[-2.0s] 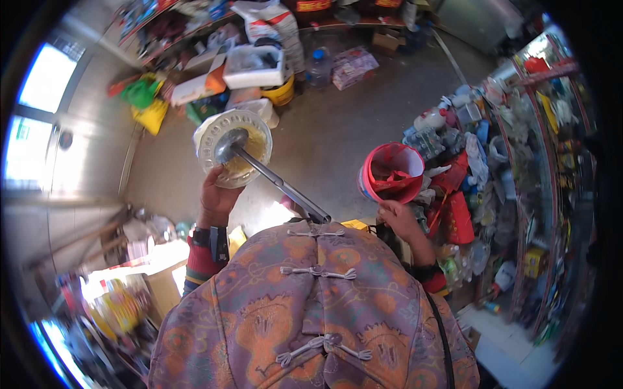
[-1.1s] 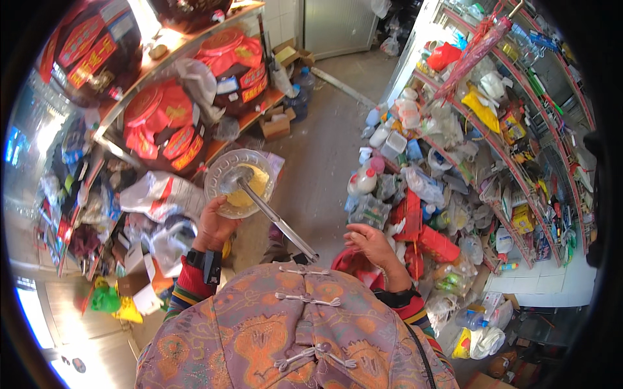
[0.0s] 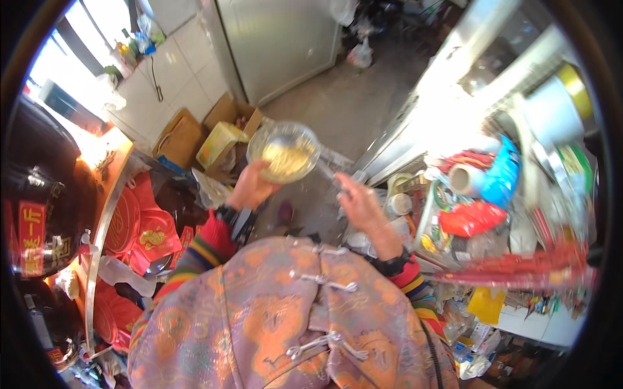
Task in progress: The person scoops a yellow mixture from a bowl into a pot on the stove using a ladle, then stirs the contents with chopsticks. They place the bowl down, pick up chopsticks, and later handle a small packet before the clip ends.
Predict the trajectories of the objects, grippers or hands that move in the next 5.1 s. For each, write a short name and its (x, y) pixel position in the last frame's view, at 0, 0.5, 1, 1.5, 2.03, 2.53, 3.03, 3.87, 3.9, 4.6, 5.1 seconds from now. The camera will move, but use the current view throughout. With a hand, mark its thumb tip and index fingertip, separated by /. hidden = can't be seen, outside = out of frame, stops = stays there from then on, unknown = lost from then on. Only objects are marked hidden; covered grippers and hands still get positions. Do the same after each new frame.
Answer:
clear glass bowl of yellow mixture: (283, 152) (314, 58) (343, 27) (374, 14) (395, 11) outside outside outside outside (399, 5) (400, 4)
long steel ladle: (322, 168) (348, 63) (365, 19) (387, 12) (408, 11) (404, 6) (404, 0) (400, 5) (400, 6) (407, 13) (408, 12)
folding stool with blue seat: hidden hidden hidden (424, 44) (424, 44) (424, 44) (424, 44) (425, 46) (425, 48) (439, 77) (439, 58)
left hand: (267, 162)/(278, 157) (303, 60)/(310, 63) (336, 25)/(340, 29) (367, 12)/(371, 16) (389, 7)/(392, 12) outside outside outside outside (398, 2)/(399, 5) (398, 1)/(400, 3)
right hand: (341, 195)/(340, 174) (359, 77)/(355, 74) (374, 32)/(373, 31) (395, 22)/(395, 17) (417, 16)/(417, 16) (432, 17)/(430, 21) (440, 25)/(439, 29) (428, 52)/(425, 58) (428, 53)/(425, 60) (437, 84)/(439, 88) (416, 38)/(414, 41)

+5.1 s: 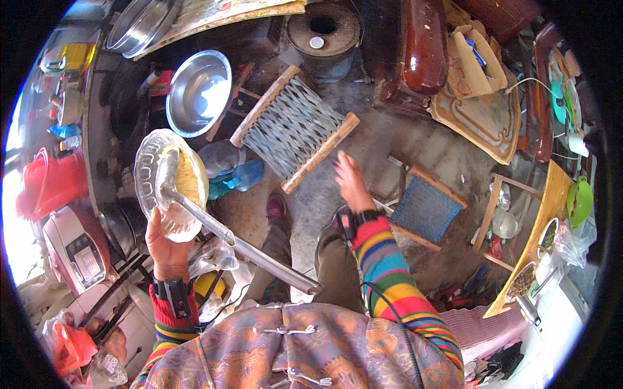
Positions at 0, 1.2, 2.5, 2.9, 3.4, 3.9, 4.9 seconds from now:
clear glass bowl of yellow mixture: (172, 185) (116, 194) (79, 148) (77, 155) (73, 168) (77, 172) (86, 99)
long steel ladle: (232, 239) (176, 213) (110, 123) (104, 135) (99, 152) (98, 152) (110, 82)
folding stool with grey woven seat: (293, 129) (382, 159) hidden hidden hidden hidden hidden
glass pot lid with black handle: outside outside outside outside (130, 11) (141, 16) (136, 13)
left hand: (152, 209)/(167, 199) (104, 225)/(120, 201) (72, 176)/(78, 157) (72, 181)/(77, 163) (68, 193)/(73, 176) (72, 196)/(78, 180) (74, 122)/(87, 105)
right hand: (342, 156)/(339, 155) (426, 153)/(431, 153) outside outside outside (148, 10)/(157, 7) (97, 54)/(112, 45)

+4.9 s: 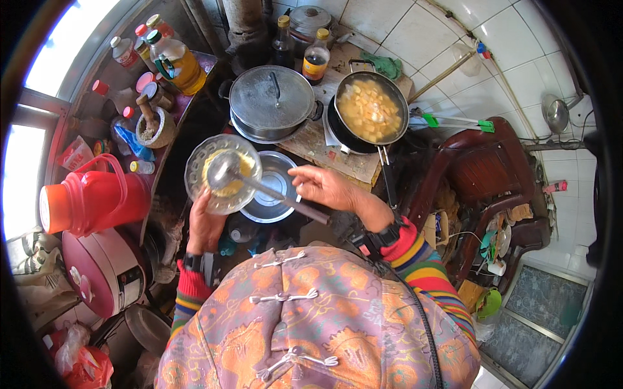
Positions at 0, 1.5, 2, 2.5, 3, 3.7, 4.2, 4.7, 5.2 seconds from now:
clear glass bowl of yellow mixture: (223, 174) (321, 141) (320, 142) (325, 139) (337, 133) (338, 132) (345, 127) (353, 126) (348, 127)
long steel ladle: (267, 191) (396, 122) (411, 116) (395, 121) (405, 130) (401, 122) (409, 129) (405, 140) (405, 125)
left hand: (207, 190)/(216, 176) (306, 146)/(313, 141) (306, 147)/(311, 142) (311, 143)/(315, 139) (325, 136)/(330, 133) (326, 134)/(330, 132) (333, 128)/(339, 127) (337, 124)/(346, 124) (331, 128)/(342, 126)
right hand: (298, 193)/(292, 173) (402, 133)/(398, 134) (416, 138)/(410, 132) (401, 135)/(395, 133) (414, 142)/(408, 142) (406, 135)/(399, 135) (420, 142)/(413, 142) (422, 163)/(409, 156) (416, 160)/(410, 148)

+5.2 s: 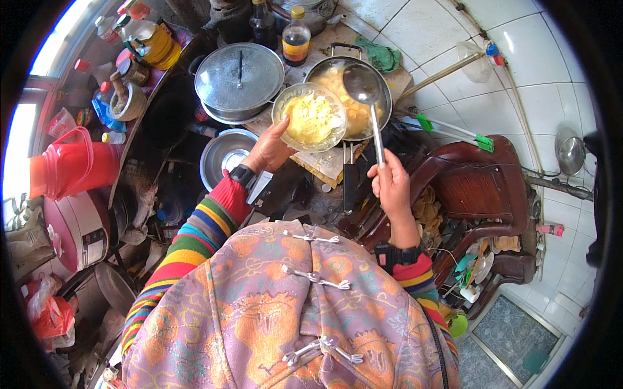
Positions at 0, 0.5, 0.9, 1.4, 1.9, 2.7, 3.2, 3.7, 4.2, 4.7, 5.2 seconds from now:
clear glass bowl of yellow mixture: (309, 117) (297, 119) (297, 119) (306, 119) (274, 127) (229, 132) (223, 129) (221, 133) (222, 137) (216, 139) (212, 141)
long steel ladle: (375, 123) (379, 119) (379, 127) (364, 145) (319, 139) (258, 152) (259, 154) (262, 139) (250, 154) (258, 148) (244, 163)
left hand: (287, 115)/(304, 114) (275, 118)/(291, 116) (276, 117)/(292, 115) (282, 116)/(301, 116) (247, 126)/(269, 120) (201, 136)/(225, 127) (198, 135)/(219, 124) (195, 140)/(217, 127) (193, 143)/(218, 131) (186, 146)/(212, 132) (184, 150)/(208, 135)
right hand: (380, 166)/(377, 151) (380, 134)/(374, 132) (388, 145)/(381, 142) (381, 175)/(369, 166) (340, 179)/(339, 157) (291, 195)/(285, 173) (282, 194)/(278, 177) (288, 184)/(284, 162) (275, 188)/(271, 176) (289, 190)/(285, 168) (276, 202)/(271, 185)

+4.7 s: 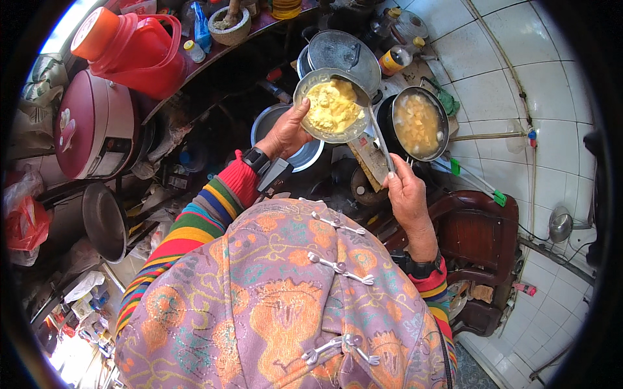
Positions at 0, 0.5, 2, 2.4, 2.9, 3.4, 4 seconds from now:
clear glass bowl of yellow mixture: (333, 105) (329, 104) (320, 106) stops
long steel ladle: (377, 131) (356, 137) (353, 128) (347, 138) (353, 131) (340, 147) (347, 131)
left hand: (306, 96)/(326, 97) (302, 97)/(321, 97) (290, 96)/(313, 98) (283, 93)/(309, 94) (286, 95)/(308, 97) (288, 97)/(310, 101) (279, 92)/(307, 95)
right hand: (391, 175)/(391, 156) (375, 180)/(369, 165) (368, 163)/(368, 142) (375, 176)/(370, 157) (366, 169)/(364, 154) (363, 173)/(352, 163) (368, 170)/(366, 150)

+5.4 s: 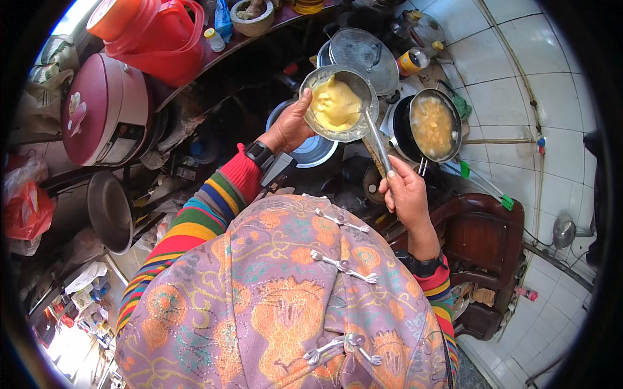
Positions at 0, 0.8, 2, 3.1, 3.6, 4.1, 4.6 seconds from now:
clear glass bowl of yellow mixture: (339, 103) (340, 101) (336, 101) (339, 95) (340, 86) (337, 85) (333, 89)
long steel ladle: (374, 131) (367, 129) (376, 127) (381, 131) (369, 122) (373, 119) (377, 106)
left hand: (307, 88)/(332, 94) (304, 86)/(330, 90) (302, 87)/(328, 92) (303, 79)/(331, 85) (299, 69)/(332, 75) (296, 66)/(328, 73) (300, 74)/(325, 80)
right hand: (389, 174)/(383, 158) (388, 169)/(386, 149) (393, 171)/(388, 157) (381, 174)/(387, 155) (382, 169)/(386, 152) (383, 167)/(389, 148) (387, 150)/(390, 130)

